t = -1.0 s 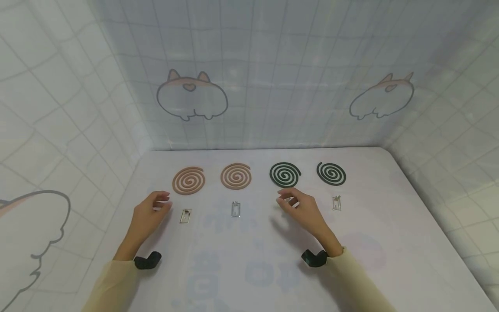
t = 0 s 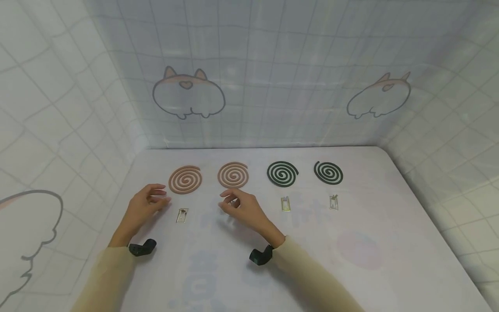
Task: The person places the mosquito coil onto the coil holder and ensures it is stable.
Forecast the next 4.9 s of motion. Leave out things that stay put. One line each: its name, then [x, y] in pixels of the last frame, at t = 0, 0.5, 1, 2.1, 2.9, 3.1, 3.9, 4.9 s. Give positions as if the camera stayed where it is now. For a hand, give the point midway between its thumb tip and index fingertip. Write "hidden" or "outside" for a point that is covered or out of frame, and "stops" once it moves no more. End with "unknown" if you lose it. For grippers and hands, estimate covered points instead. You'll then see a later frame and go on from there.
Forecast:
left hand: [158, 193] [159, 188] [158, 186] [161, 184] [162, 189] [161, 190] [161, 187] [154, 187]
right hand: [212, 202] [191, 198] [181, 195] [188, 184] [188, 184] [187, 184] [182, 184] [178, 182]

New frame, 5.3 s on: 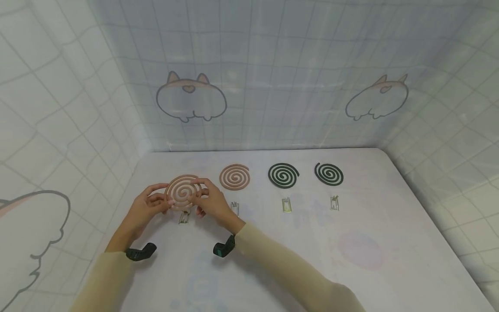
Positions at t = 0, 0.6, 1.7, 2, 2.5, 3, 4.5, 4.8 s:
brown spiral mosquito coil: [183, 192] [182, 204] stops
left hand: [160, 195] [159, 204] [161, 204] [162, 206] [163, 208] [162, 206] [166, 217] [166, 217]
right hand: [181, 190] [177, 206] [178, 208] [178, 210] [176, 211] stops

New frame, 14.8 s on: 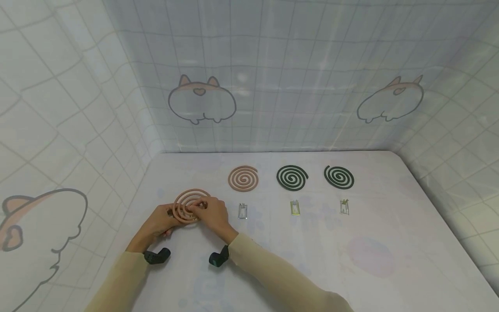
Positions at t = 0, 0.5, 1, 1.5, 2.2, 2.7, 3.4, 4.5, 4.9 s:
left hand: [180, 216] [178, 214] [177, 212] [176, 210] [176, 210] [176, 210] [174, 209] [192, 219] [222, 224]
right hand: [181, 209] [182, 209] [183, 210] [182, 210] [183, 208] [185, 208] [192, 206] [217, 194] [228, 189]

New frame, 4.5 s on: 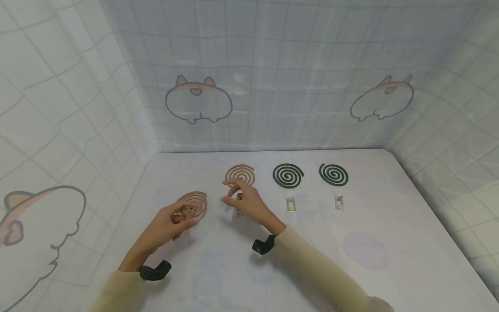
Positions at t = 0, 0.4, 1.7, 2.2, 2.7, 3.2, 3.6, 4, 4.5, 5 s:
left hand: [190, 216] [219, 221] [231, 208] stops
right hand: [214, 192] [225, 187] [238, 185] [237, 185] [237, 183] [240, 177] [238, 177] [237, 176] [238, 172] [234, 179]

